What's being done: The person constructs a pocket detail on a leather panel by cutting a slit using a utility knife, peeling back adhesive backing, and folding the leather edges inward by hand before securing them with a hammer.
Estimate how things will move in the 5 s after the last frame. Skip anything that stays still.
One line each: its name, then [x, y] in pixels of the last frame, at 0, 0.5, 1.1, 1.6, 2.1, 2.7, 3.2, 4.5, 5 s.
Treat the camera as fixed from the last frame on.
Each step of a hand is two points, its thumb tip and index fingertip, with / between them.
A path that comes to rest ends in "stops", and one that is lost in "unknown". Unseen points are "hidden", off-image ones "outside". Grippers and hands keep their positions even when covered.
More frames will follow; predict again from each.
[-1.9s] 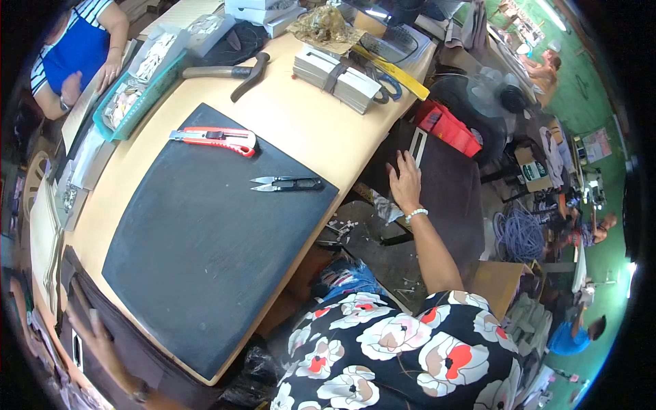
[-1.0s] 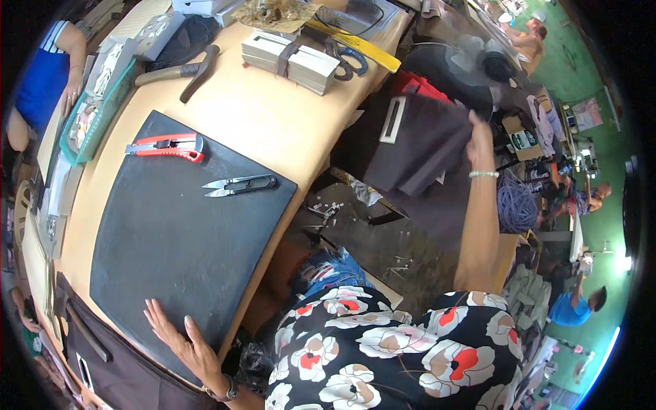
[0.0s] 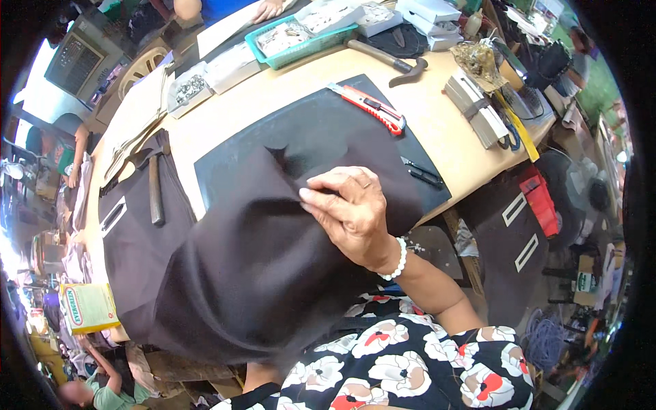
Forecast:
dark brown panel with white slot frames: [272, 251] [285, 252] [213, 272] [109, 348] [268, 219] [275, 232] [285, 214] [265, 224] [278, 226]
red utility knife: [371, 107] [371, 107] [371, 107] [371, 107] [371, 107] [371, 107] [371, 107] [308, 179] [278, 164]
black thread snips: [422, 173] [422, 173] [422, 173] [422, 173] [411, 168] [352, 200] [390, 168] [359, 174] [359, 174]
left hand: [221, 226]/[259, 190] [231, 226]/[265, 193] [239, 246]/[245, 209] [270, 255]/[250, 221] [309, 172]/[288, 146] [369, 235]/[344, 184] [290, 207]/[254, 174] [324, 198]/[263, 152] [323, 198]/[262, 152]
right hand: [311, 212]/[304, 190] [293, 242]/[284, 234] [276, 319]/[275, 312] [348, 208]/[349, 202] [420, 164]/[424, 164] [367, 202]/[361, 191] [407, 157]/[406, 145] [338, 190]/[317, 164] [298, 168]/[283, 153]

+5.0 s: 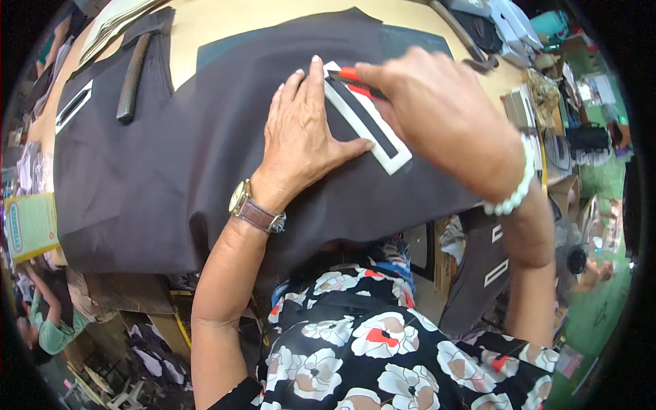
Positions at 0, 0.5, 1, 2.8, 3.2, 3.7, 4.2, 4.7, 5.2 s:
dark brown panel with white slot frames: [297, 159] [299, 164] [313, 164] [311, 180] [325, 195] [347, 208] [353, 206] [374, 206] [370, 202]
red utility knife: [359, 82] [378, 100] [409, 152] [447, 78] stops
black thread snips: [453, 146] [453, 146] [453, 146] [452, 178] [393, 163] [394, 161] [394, 169] [399, 185] [398, 182]
left hand: [365, 144]/[315, 59] [370, 143]/[319, 57] [368, 144]/[318, 55] [301, 113]/[295, 112] [321, 119]/[324, 110] [353, 134]/[349, 117] [352, 140]/[348, 126] [366, 162]/[358, 142] [363, 161]/[358, 141]
right hand: [376, 99]/[360, 71] [396, 116]/[373, 84] [438, 188]/[420, 148] [449, 140]/[433, 125] [392, 148]/[389, 141] [395, 147]/[402, 141] [393, 165]/[404, 164] [403, 175]/[410, 175] [401, 173]/[409, 173]

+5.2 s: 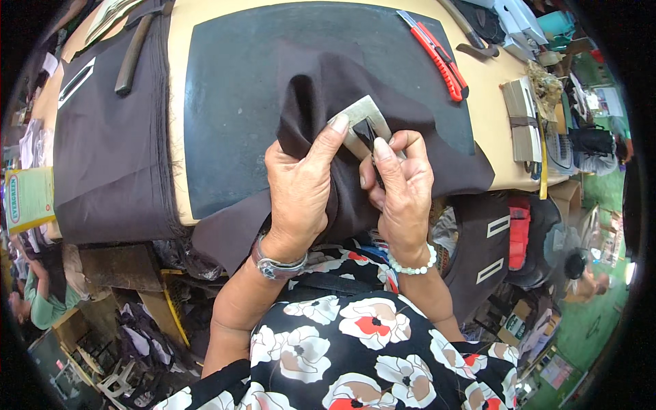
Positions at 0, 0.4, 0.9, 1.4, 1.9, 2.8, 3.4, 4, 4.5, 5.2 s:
dark brown panel with white slot frames: [343, 169] [343, 176] [341, 177] [288, 150] [208, 170] [260, 137] [256, 149] [249, 155] [250, 158] [259, 170]
black thread snips: [374, 151] [420, 176] [397, 143] [436, 172] [479, 159] [410, 166] [369, 161] [361, 162] [354, 162] [354, 180]
left hand: [335, 126]/[332, 107] [342, 120]/[343, 106] [344, 144]/[348, 125] [230, 92]/[196, 75] [140, 113]/[149, 101] [326, 112]/[322, 95] [323, 134]/[318, 118] [324, 138]/[322, 127] [315, 139]/[315, 130] [320, 144]/[321, 130]
right hand: [377, 141]/[388, 144] [379, 171]/[392, 140] [380, 139]/[382, 125] [410, 179]/[412, 159] [407, 163]/[435, 99] [412, 161]/[397, 131] [370, 151]/[374, 146] [363, 151]/[373, 147] [357, 151]/[366, 145] [366, 171]/[366, 170]

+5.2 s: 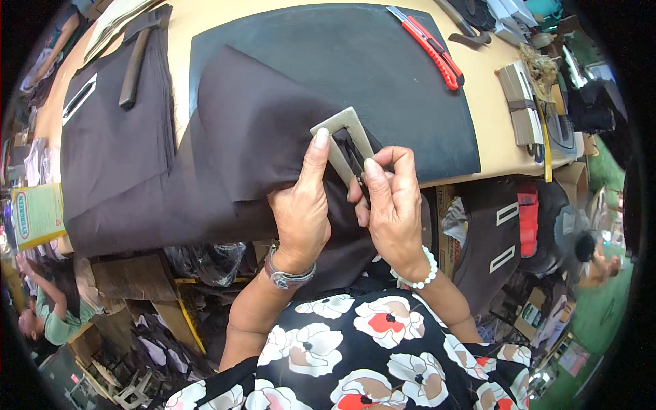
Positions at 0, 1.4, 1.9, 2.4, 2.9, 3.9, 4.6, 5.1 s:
dark brown panel with white slot frames: [266, 169] [266, 152] [263, 152] [253, 151] [276, 171] [293, 193] [295, 190] [292, 185]
black thread snips: [359, 172] [452, 117] stops
left hand: [323, 140]/[323, 127] [322, 135]/[334, 129] [319, 133]/[325, 127] [303, 117]/[313, 110] [266, 130]/[267, 117] [333, 157]/[347, 148] [313, 147]/[311, 137] [294, 143]/[287, 120]
right hand: [370, 163]/[370, 163] [380, 138]/[375, 112] [330, 121]/[338, 111] [353, 133]/[353, 104] [399, 169]/[406, 127] [398, 187]/[395, 170] [371, 153]/[384, 103] [319, 134]/[322, 84]

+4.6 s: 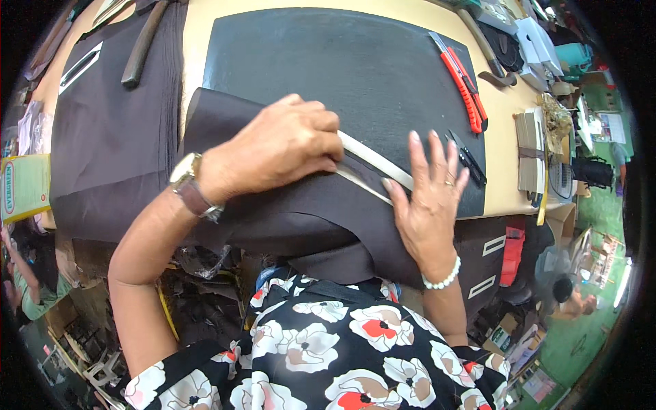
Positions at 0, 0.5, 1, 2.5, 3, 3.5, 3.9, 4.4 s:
dark brown panel with white slot frames: [302, 205] [299, 199] [284, 202] [303, 53] [327, 51] outside outside [285, 120]
left hand: [332, 169]/[332, 158] [313, 161]/[310, 135] [303, 171]/[304, 128] [136, 4]/[212, 1] [246, 51]/[265, 58] unknown
right hand: [386, 181]/[409, 134] [339, 154]/[352, 103] [325, 169]/[338, 98] outside outside unknown

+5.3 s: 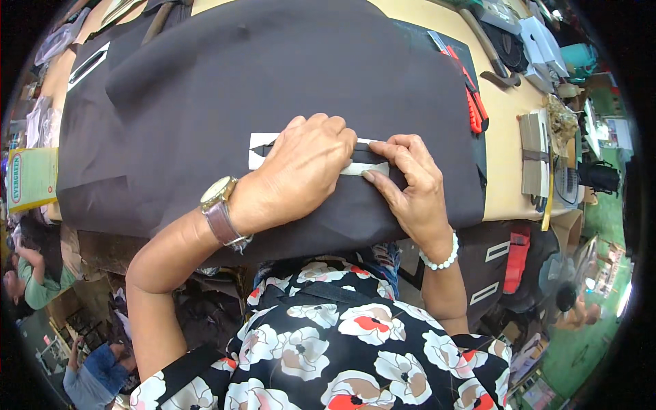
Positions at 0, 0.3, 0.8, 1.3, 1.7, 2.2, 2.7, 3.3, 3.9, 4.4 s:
dark brown panel with white slot frames: [297, 118] [294, 116] [297, 111] [295, 112] [289, 117] [278, 121] [272, 119] [239, 108] [162, 151] [187, 261]
left hand: [342, 156]/[337, 154] [345, 162]/[341, 152] [332, 173]/[340, 162] [292, 172]/[289, 161] [267, 170]/[256, 157] [256, 172]/[238, 147] [254, 176]/[236, 144] [163, 153]/[157, 137] [94, 267]/[86, 258] [116, 345]/[109, 338]
right hand: [369, 175]/[376, 147] [370, 175]/[374, 147] [378, 168]/[386, 146] [347, 160]/[364, 113] [353, 159]/[369, 111] [319, 160]/[329, 108] [286, 169]/[295, 100] [356, 163]/[369, 88] [264, 107]/[239, 77] [204, 367]/[161, 378]

